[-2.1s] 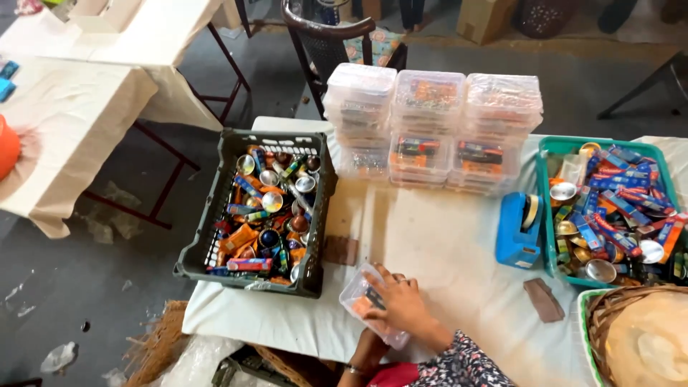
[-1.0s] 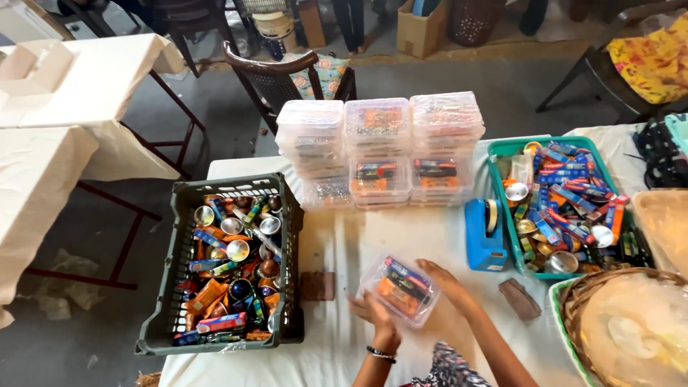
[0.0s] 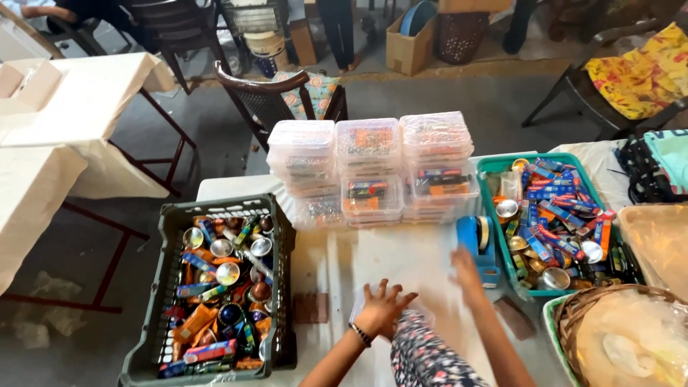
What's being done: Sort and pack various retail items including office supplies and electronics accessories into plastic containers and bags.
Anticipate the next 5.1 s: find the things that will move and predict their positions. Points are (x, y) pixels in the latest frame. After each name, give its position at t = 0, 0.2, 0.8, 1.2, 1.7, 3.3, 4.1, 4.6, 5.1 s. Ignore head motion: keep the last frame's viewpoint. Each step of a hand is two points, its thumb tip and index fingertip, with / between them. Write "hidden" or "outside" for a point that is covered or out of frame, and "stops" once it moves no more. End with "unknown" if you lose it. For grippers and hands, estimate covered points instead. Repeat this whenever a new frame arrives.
clear plastic box of packets: (378, 313) (389, 322) (371, 188) (364, 191) stops
clear plastic box of packets: hidden hidden (377, 310) (421, 273) (433, 176) stops
left hand: (392, 339)/(414, 291) (378, 345)/(407, 294) (377, 232)/(378, 201) (361, 275)/(336, 261) (361, 311)/(352, 307) unknown
right hand: (455, 255)/(458, 245) (439, 314)/(443, 297) (400, 330)/(407, 325) (459, 275)/(457, 272) (452, 241)/(446, 252) (341, 324)/(337, 335) outside outside outside

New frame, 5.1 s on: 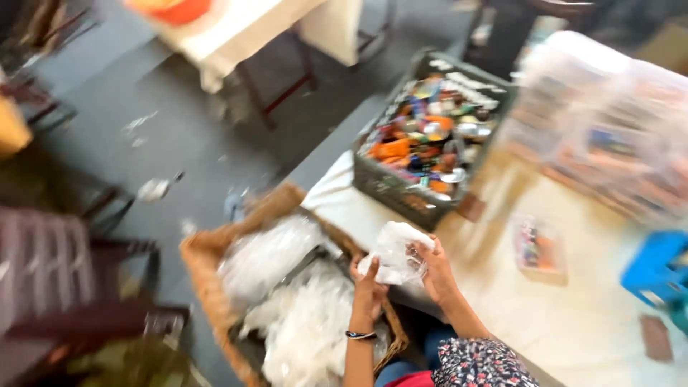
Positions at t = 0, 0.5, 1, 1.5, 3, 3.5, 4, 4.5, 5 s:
small bubble wrap piece: (396, 254) (522, 246) (585, 253) (591, 242) (659, 237) (637, 239) (658, 230) (646, 230) (631, 237)
left hand: (370, 262)/(368, 251) (469, 231)/(504, 231) (512, 225)/(564, 231) (605, 235)/(606, 230) (627, 216)/(634, 198) (602, 214)/(603, 190) (640, 231)/(627, 216) (670, 228)/(649, 233) (661, 223)/(638, 229)
right hand: (420, 244)/(419, 238) (594, 259)/(588, 245) (676, 278)/(674, 260) (633, 267)/(642, 247) outside (677, 261)/(687, 246) (670, 250)/outside (669, 250)/(682, 242) (664, 263)/(676, 257)

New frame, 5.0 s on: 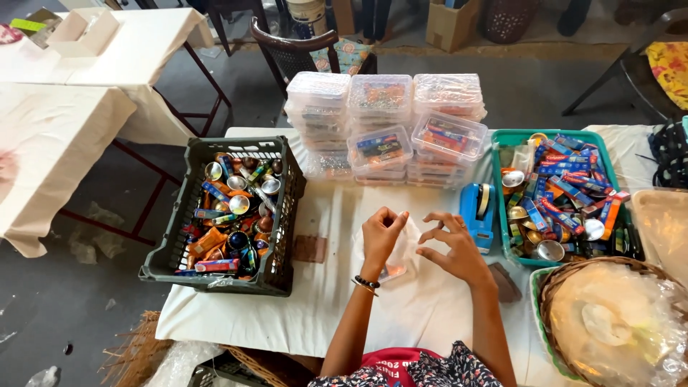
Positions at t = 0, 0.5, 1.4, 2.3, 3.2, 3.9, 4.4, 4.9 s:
small bubble wrap piece: (391, 239) (385, 232) (409, 232) (424, 228) (429, 227) (404, 232) (414, 233) (402, 224)
left hand: (408, 213)/(400, 225) (397, 200)/(390, 212) (393, 207)/(389, 222) (432, 263)/(426, 231) (426, 249)/(407, 212) (428, 265)/(400, 200) (401, 240)/(398, 202) (420, 250)/(396, 199)
right hand: (417, 252)/(422, 243) (416, 247)/(418, 239) (436, 250)/(439, 245) (460, 227)/(466, 215) (466, 219)/(469, 212) (425, 244)/(434, 232) (442, 227)/(444, 224) (420, 235)/(430, 224)

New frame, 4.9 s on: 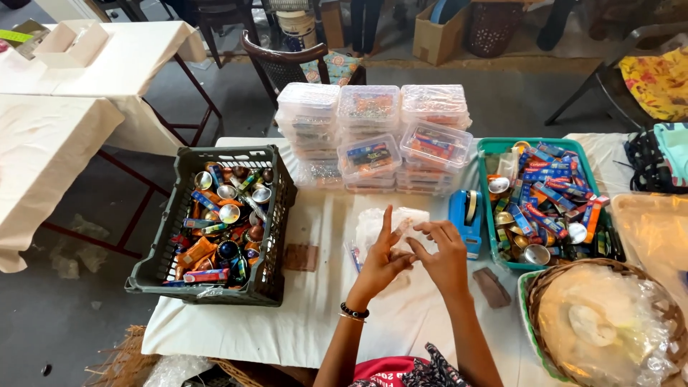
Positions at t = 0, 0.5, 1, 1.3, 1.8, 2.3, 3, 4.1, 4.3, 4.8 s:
small bubble wrap piece: (391, 231) (408, 242) (396, 222) (398, 230) (401, 232) (405, 259) (391, 264) (410, 262) (404, 266) (406, 270)
left hand: (409, 257)/(385, 206) (399, 273)/(389, 217) (414, 239)/(390, 214) (397, 230)/(373, 208) (330, 247)/(322, 232) (342, 307)/(355, 314) (393, 241)/(395, 229) (405, 260)/(403, 243) (388, 238)/(388, 242) (401, 281)/(408, 266)
right hand: (409, 242)/(418, 230) (450, 223)/(453, 220) (433, 225)/(432, 225) (428, 231)/(434, 229) (482, 231)/(481, 229) (447, 262)/(448, 258) (427, 272)/(435, 258) (438, 223)/(429, 235) (438, 226)/(430, 239) (422, 238)/(421, 242)

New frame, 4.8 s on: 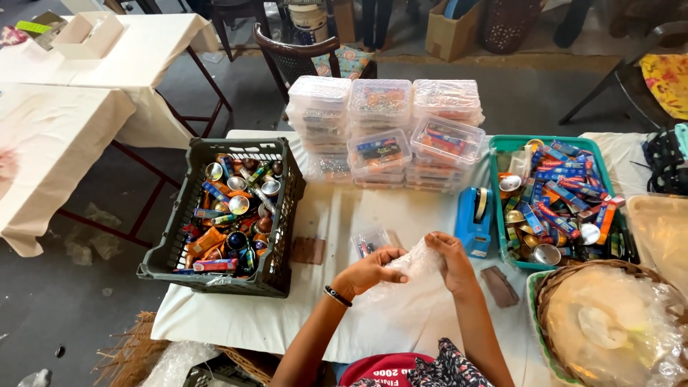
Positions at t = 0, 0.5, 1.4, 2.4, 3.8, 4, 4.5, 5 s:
small bubble wrap piece: (412, 269) (413, 266) (392, 246) (251, 385) outside outside outside outside
left hand: (406, 279)/(414, 265) (418, 283)/(421, 288) (379, 252)/(385, 242) (264, 379)/(255, 372) outside outside outside outside
right hand: (429, 237)/(428, 241) (434, 226)/(433, 235) (381, 258)/(386, 243) (274, 363)/(264, 357) outside outside outside outside

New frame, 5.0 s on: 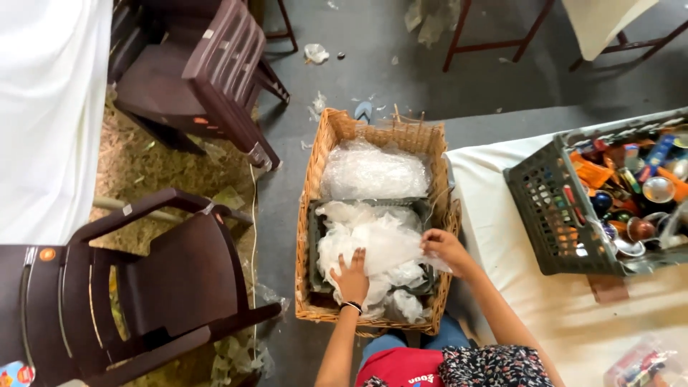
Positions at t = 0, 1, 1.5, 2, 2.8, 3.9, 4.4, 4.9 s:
clear plastic box of packets: (647, 368) (647, 368) (647, 368) (647, 368) (647, 368) (634, 372) (639, 368) (614, 367)
clear plastic wrap sheet: (400, 247) (576, 286) outside outside (649, 350) (632, 328) (649, 323) (606, 319)
left hand: (366, 273)/(362, 247) (439, 289)/(431, 254) (467, 251)/(461, 241) (480, 284)/(479, 263) (587, 309)/(591, 287) (600, 317)/(599, 301) (605, 347)/(618, 343) (598, 340)/(616, 303)
right hand: (421, 248)/(422, 245) (643, 311)/(638, 272) outside outside outside outside (641, 365)/(683, 367) outside

